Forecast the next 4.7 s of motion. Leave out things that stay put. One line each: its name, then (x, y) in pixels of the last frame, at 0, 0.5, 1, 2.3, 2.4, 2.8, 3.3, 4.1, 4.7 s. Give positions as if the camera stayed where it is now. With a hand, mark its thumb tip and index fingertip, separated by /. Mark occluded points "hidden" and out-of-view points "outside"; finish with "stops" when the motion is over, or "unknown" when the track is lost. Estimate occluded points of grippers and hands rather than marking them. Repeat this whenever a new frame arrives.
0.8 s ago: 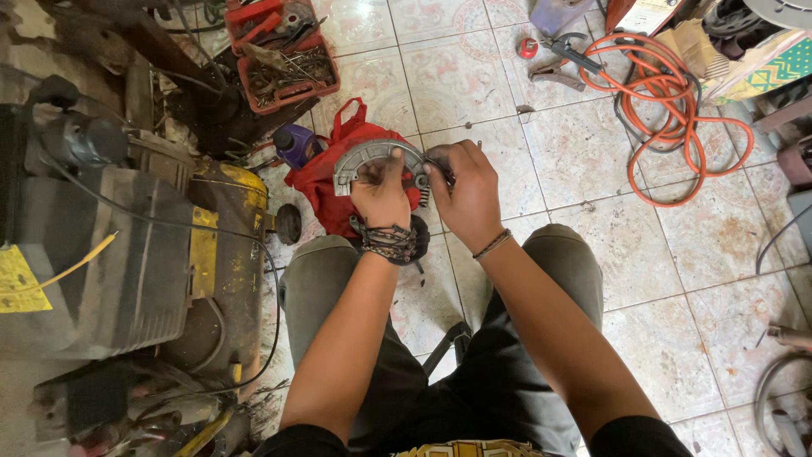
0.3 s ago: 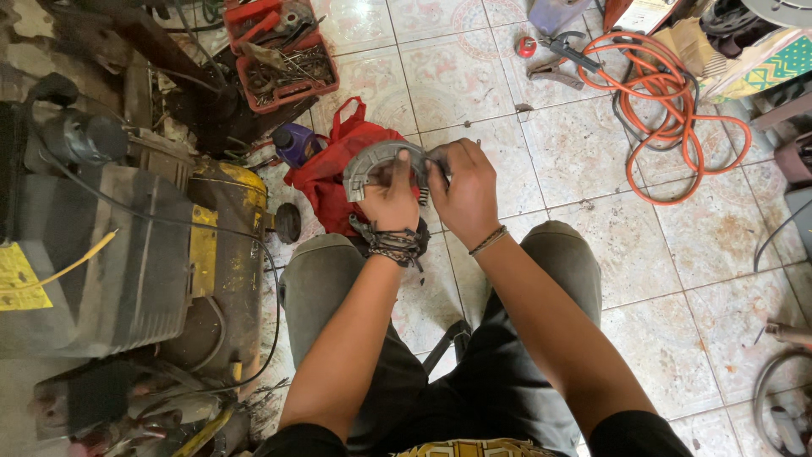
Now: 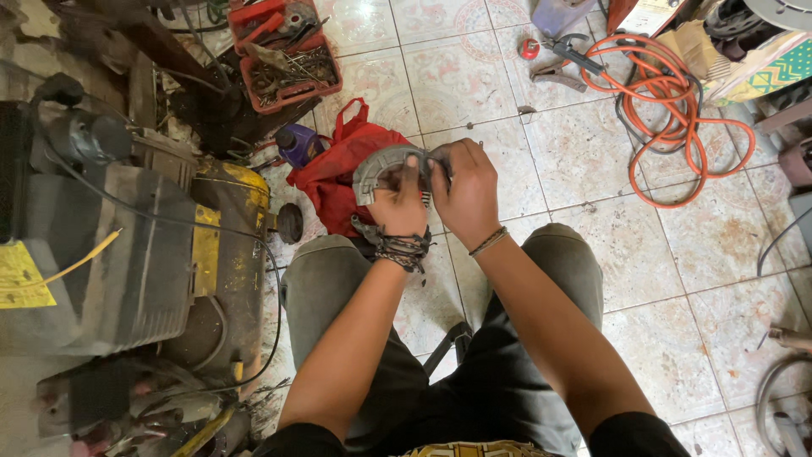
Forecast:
curved grey metal clutch shoe: (384, 156) (384, 155) (383, 156) (365, 143) (363, 142) (380, 152) (380, 149) (395, 158) (399, 159)
dark metal part with coil spring: (428, 189) (428, 188) (428, 190) (436, 179) (433, 178) (432, 184) (435, 177) (438, 175) (440, 168)
left hand: (408, 148)/(415, 158) (405, 166)/(409, 168) (408, 177)/(405, 178) (384, 147)/(380, 157) (383, 144)/(376, 158) (405, 172)/(404, 185) (403, 152)/(403, 167) (419, 163)/(421, 167) (420, 169)/(426, 180)
right hand: (434, 158)/(437, 160) (438, 159)/(440, 161) (439, 165)/(439, 165) (436, 181)/(438, 176) (441, 165)/(442, 165) (437, 166)/(435, 163) (432, 165)/(436, 163) (441, 160)/(445, 161) (444, 166)/(448, 164)

